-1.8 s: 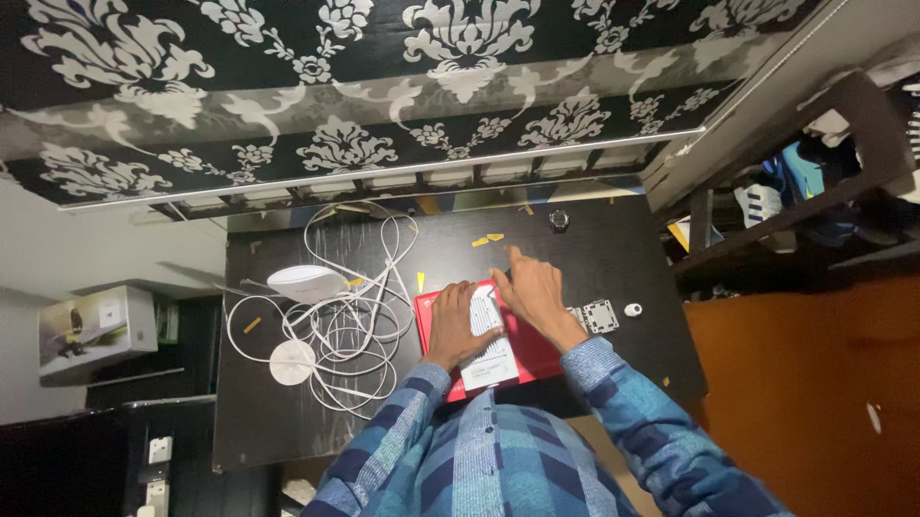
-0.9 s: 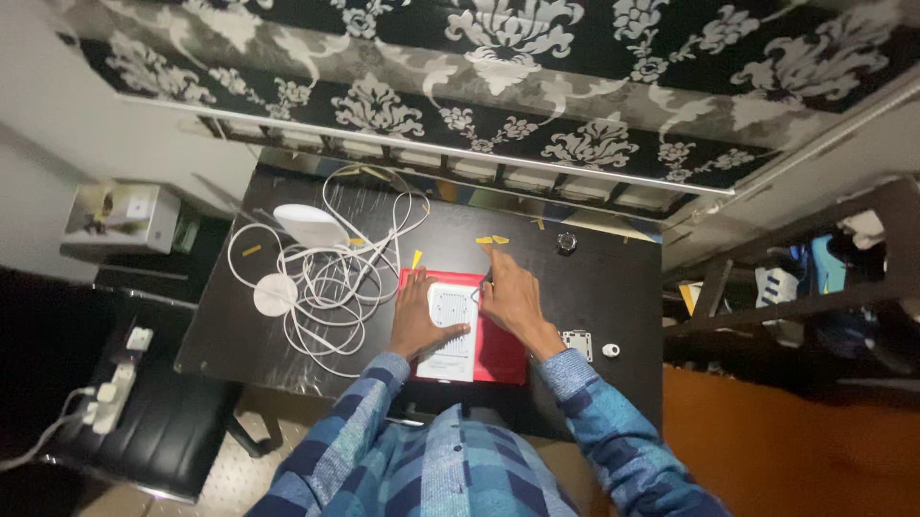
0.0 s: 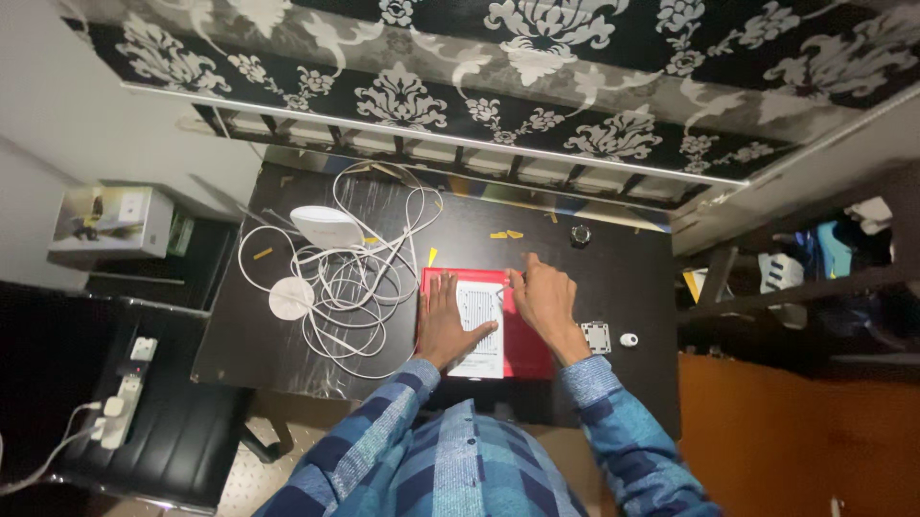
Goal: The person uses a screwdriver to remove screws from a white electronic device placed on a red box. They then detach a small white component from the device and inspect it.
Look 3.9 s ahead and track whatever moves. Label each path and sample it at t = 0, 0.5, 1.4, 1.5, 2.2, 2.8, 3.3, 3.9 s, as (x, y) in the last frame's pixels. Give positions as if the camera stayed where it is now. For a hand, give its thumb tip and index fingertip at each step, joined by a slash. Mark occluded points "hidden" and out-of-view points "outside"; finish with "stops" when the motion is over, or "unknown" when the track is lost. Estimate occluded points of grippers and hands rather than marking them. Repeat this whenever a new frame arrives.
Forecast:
white vented electronic device: (476, 329) (474, 331) (477, 331) (478, 331) (482, 331) (480, 335) (491, 344) (491, 344)
black-handled screwdriver: (510, 280) (515, 289) (529, 287) (539, 287) (545, 318) (597, 362) (601, 357) (622, 353)
left hand: (495, 326)/(450, 274) (492, 330)/(448, 276) (493, 329)/(450, 276) (494, 329)/(451, 276) (506, 335)/(491, 299) (532, 341)/(530, 338) (576, 362)/(575, 354) (570, 375)/(573, 358)
right hand: (511, 274)/(525, 257) (509, 285)/(531, 267) (517, 287)/(513, 281) (527, 285)/(520, 281) (561, 311)/(550, 312) (608, 333)/(595, 349) (579, 361)/(577, 358) (603, 348)/(604, 352)

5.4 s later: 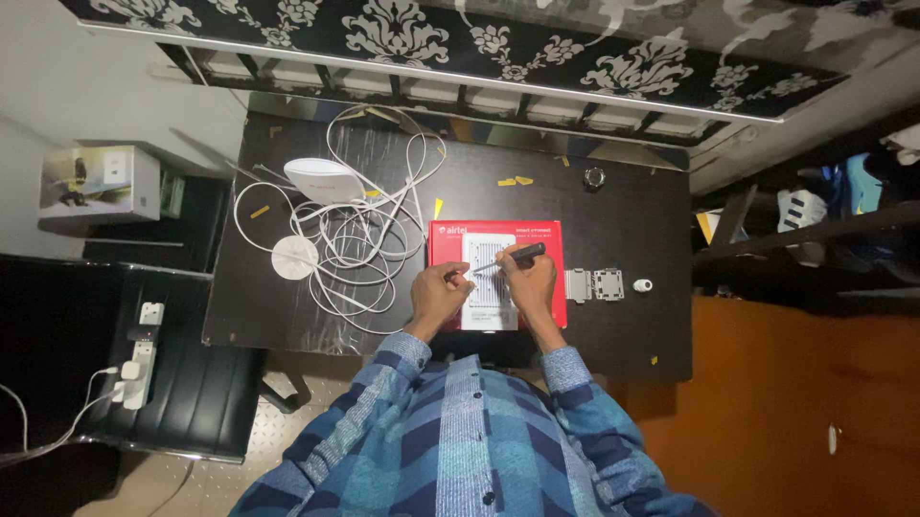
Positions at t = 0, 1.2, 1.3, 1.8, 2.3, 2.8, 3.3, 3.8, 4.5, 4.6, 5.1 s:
black-handled screwdriver: (513, 257) (508, 256) (508, 256) (491, 264) (509, 258) (515, 259) (516, 259) (514, 260) (501, 261) (500, 261) (490, 266)
right hand: (499, 255)/(503, 255) (494, 256)/(500, 256) (494, 255)/(500, 256) (475, 261)/(491, 263) (497, 255)/(501, 260) (506, 256)/(511, 256) (507, 255)/(510, 256) (505, 256)/(510, 255) (486, 257)/(497, 259) (482, 259)/(500, 264) (474, 262)/(487, 260)

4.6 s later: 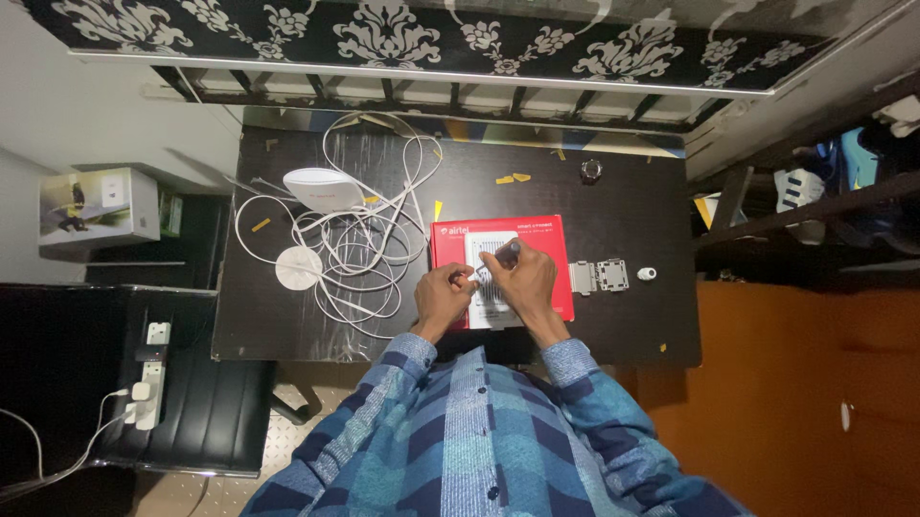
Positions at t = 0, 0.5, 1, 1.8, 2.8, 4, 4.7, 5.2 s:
white vented electronic device: (493, 280) (493, 280) (491, 284) (489, 282) (482, 277) (483, 282) (489, 279) (495, 262)
black-handled screwdriver: (502, 257) (492, 262) (485, 258) (482, 254) (474, 256) (471, 259) (505, 266) (534, 270)
left hand: (473, 281)/(468, 271) (467, 280)/(469, 268) (466, 275)/(474, 264) (467, 270)/(470, 264) (465, 285)/(451, 265) (478, 294)/(450, 288) (495, 289)/(462, 288) (489, 279)/(476, 244)
right hand: (484, 256)/(502, 260) (475, 260)/(489, 257) (471, 260)/(484, 260) (470, 256)/(484, 252) (482, 263)/(477, 254) (474, 273)/(477, 267) (499, 268)/(501, 261) (543, 265)/(545, 291)

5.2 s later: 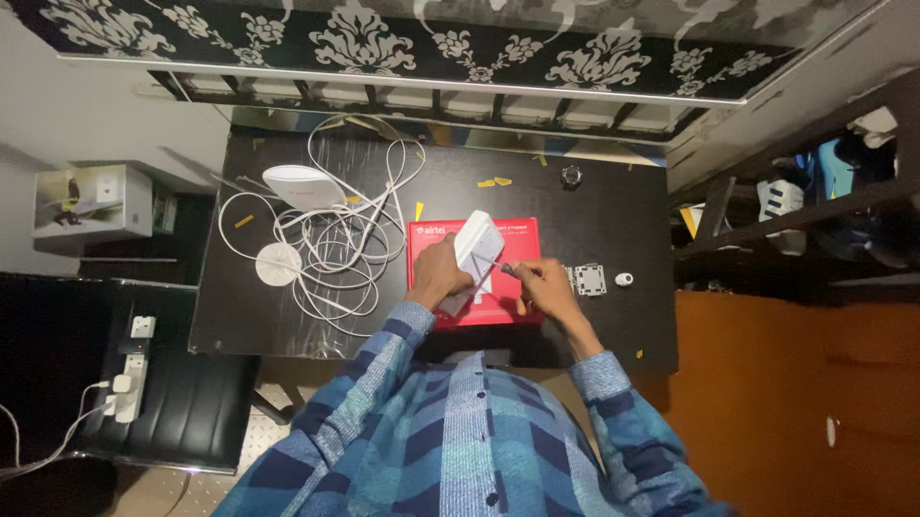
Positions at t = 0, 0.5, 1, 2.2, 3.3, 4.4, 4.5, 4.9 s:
right hand: (514, 264)/(517, 290) (512, 274)/(489, 285) (509, 271)/(490, 284) (522, 261)/(518, 264) (512, 267)/(524, 262) (526, 261)/(526, 261) (522, 262)/(535, 245) (524, 260)/(537, 245)

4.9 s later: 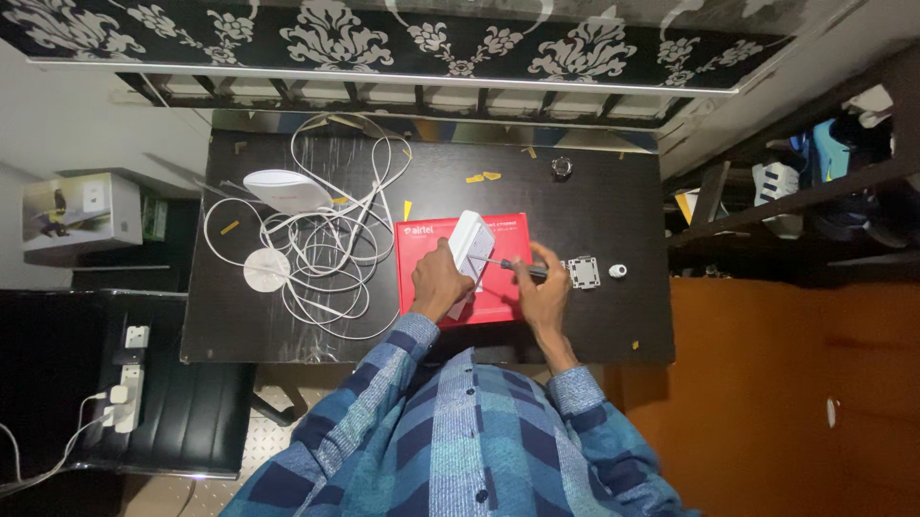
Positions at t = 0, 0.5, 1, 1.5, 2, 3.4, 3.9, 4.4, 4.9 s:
white vented electronic device: (467, 260) (468, 261) (465, 264) (460, 265) (459, 270) (453, 277) (462, 272) stops
black-handled screwdriver: (513, 266) (513, 270) (508, 264) (486, 247) (472, 252) (463, 259) (466, 256) (459, 256) (456, 249)
left hand: (465, 286)/(445, 256) (467, 284)/(445, 256) (476, 285)/(442, 259) (475, 282)/(433, 261) (471, 282)/(447, 278) (463, 289)/(443, 277) (459, 283)/(436, 283) (458, 285)/(435, 296) (460, 285)/(432, 299)
right hand: (516, 261)/(529, 244) (519, 259)/(533, 246) (504, 266)/(536, 237) (487, 254)/(496, 205) (471, 258)/(483, 211) (459, 250)/(479, 228) (459, 250)/(477, 231) (453, 264)/(468, 217) (463, 257)/(454, 206)

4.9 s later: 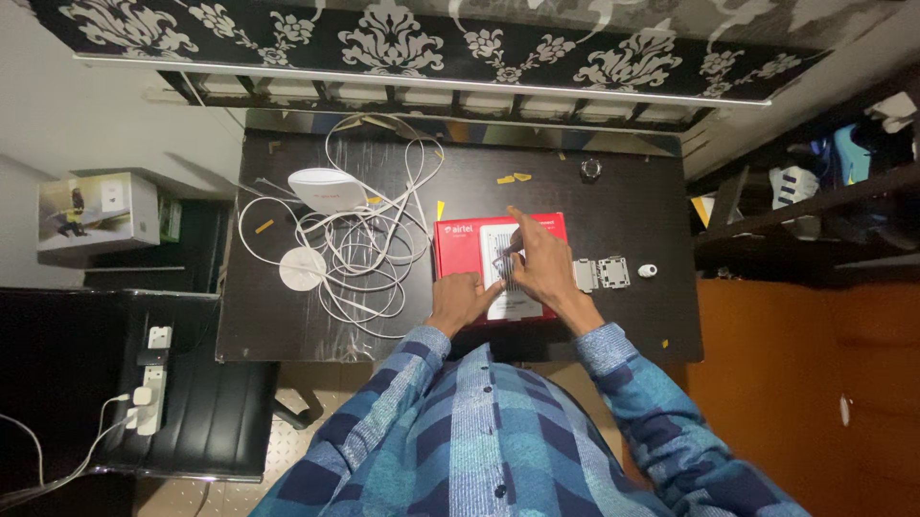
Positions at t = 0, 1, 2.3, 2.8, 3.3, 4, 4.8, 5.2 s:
right hand: (516, 257)/(510, 207) (503, 250)/(508, 213) (508, 245)/(520, 231) (501, 259)/(510, 216) (516, 262)/(509, 214) (512, 257)/(506, 218) (512, 258)/(510, 211) (514, 257)/(512, 213)

